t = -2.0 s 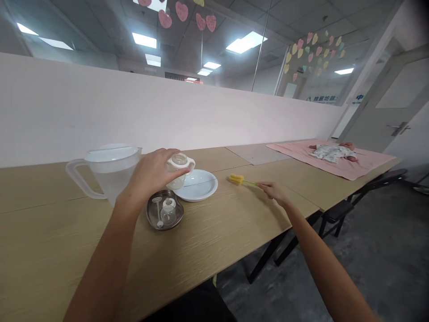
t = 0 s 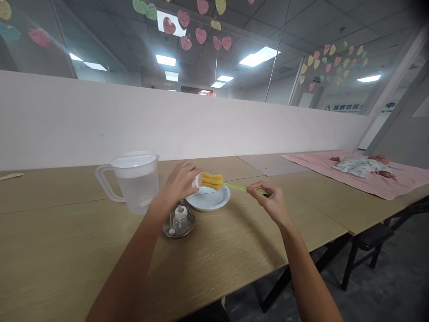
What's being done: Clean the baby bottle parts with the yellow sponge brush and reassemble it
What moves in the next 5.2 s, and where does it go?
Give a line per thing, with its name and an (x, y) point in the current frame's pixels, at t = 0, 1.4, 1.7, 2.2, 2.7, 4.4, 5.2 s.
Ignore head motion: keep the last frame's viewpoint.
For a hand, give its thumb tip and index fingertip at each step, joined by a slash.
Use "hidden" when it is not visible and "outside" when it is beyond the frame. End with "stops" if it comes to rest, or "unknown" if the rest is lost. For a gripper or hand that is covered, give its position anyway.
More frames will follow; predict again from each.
clear baby bottle with white handles: (194, 182) (172, 168) (175, 170) (210, 178) (223, 202) (213, 218) (213, 218)
yellow sponge brush with green handle: (229, 186) (239, 170) (246, 184) (241, 191) (239, 192) (235, 188) (235, 188)
weighted bottle straw with clear disc: (171, 223) (171, 223) (171, 223) (171, 223) hidden (171, 223) (171, 194)
left hand: (199, 187)/(203, 173) (187, 178)/(199, 171) (188, 181)/(202, 176) (221, 179)/(212, 154) (228, 210)/(229, 195) (174, 213)/(170, 213) (170, 193)/(174, 191)
right hand: (248, 189)/(247, 190) (256, 176)/(254, 177) (254, 184)/(251, 184) (247, 199)/(246, 200) (244, 200)/(244, 201) (227, 187)/(227, 189) (228, 184)/(230, 183)

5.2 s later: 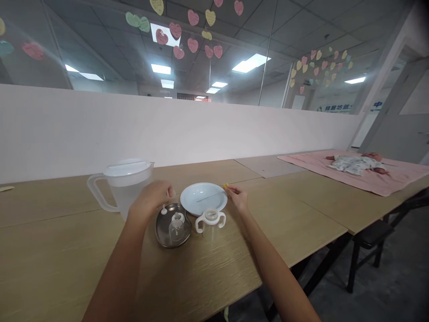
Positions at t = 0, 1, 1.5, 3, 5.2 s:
weighted bottle straw with clear disc: (167, 201) (199, 181) (200, 181) (210, 182) (205, 187)
thin wire straw brush: (210, 196) (224, 186) (223, 185) (221, 186) (219, 186)
left hand: (166, 201)/(170, 199) (198, 182)/(200, 183) (198, 183)/(200, 183) (207, 182)/(214, 176) unknown
right hand: (226, 188)/(227, 188) (241, 182)/(242, 184) (239, 182)/(240, 183) (226, 186)/(228, 185) (227, 187)/(230, 185)

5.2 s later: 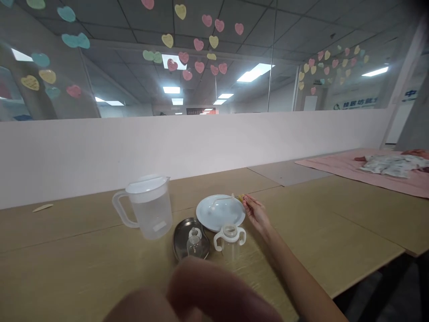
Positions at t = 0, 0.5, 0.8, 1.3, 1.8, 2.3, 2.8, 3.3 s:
weighted bottle straw with clear disc: (222, 199) (222, 200) (225, 199) (230, 197) (231, 197) (231, 200) (226, 198) (222, 199)

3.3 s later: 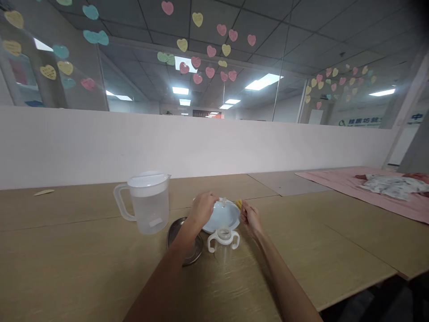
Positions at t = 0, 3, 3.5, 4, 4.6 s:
weighted bottle straw with clear disc: (220, 201) (217, 212) (214, 193) (227, 202) (224, 235)
thin wire straw brush: (232, 206) hidden (223, 217) stops
left hand: (215, 201)/(220, 202) (218, 215)/(219, 214) (215, 185)/(216, 183) (230, 207)/(231, 207) (220, 228)/(225, 232)

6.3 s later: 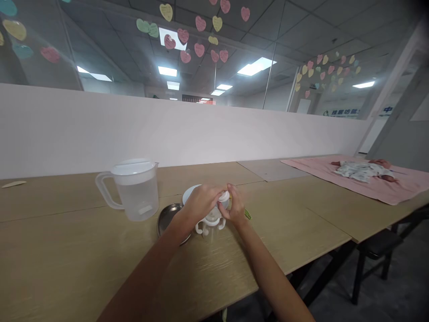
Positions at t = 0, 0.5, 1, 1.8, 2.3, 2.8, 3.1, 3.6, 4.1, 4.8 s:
white bottle collar with nipple: (224, 197) (233, 197) (236, 202) (239, 192) (225, 201) (221, 205) (216, 209) (211, 212) stops
left hand: (220, 194)/(225, 195) (226, 204)/(227, 211) (230, 214)/(232, 221) (213, 195)/(220, 195) (217, 210)/(220, 205) (212, 215)/(211, 217) (210, 216)/(207, 218) (209, 215)/(209, 207) (213, 209)/(213, 209) (206, 213)/(217, 208)
right hand: (220, 202)/(228, 187) (229, 201)/(232, 191) (236, 199)/(235, 196) (234, 195)/(237, 190) (220, 205)/(228, 188) (219, 210)/(222, 198) (215, 215)/(217, 202) (210, 217)/(209, 203) (209, 220)/(209, 209) (207, 221)/(210, 213)

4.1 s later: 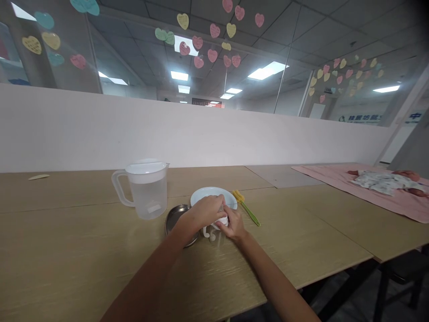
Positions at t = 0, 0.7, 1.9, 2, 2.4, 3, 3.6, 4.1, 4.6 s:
left hand: (222, 212)/(222, 212) (215, 215)/(226, 211) (226, 212)/(215, 211) (227, 211)/(215, 210) (229, 212)/(215, 211) (224, 211)/(216, 211) (218, 216)/(221, 213) (224, 219)/(224, 218) (224, 222)/(221, 221)
right hand: (217, 222)/(217, 211) (215, 224)/(218, 216) (211, 226)/(218, 217) (211, 226)/(219, 218) (210, 229)/(220, 195) (213, 224)/(218, 202) (213, 230)/(220, 203) stops

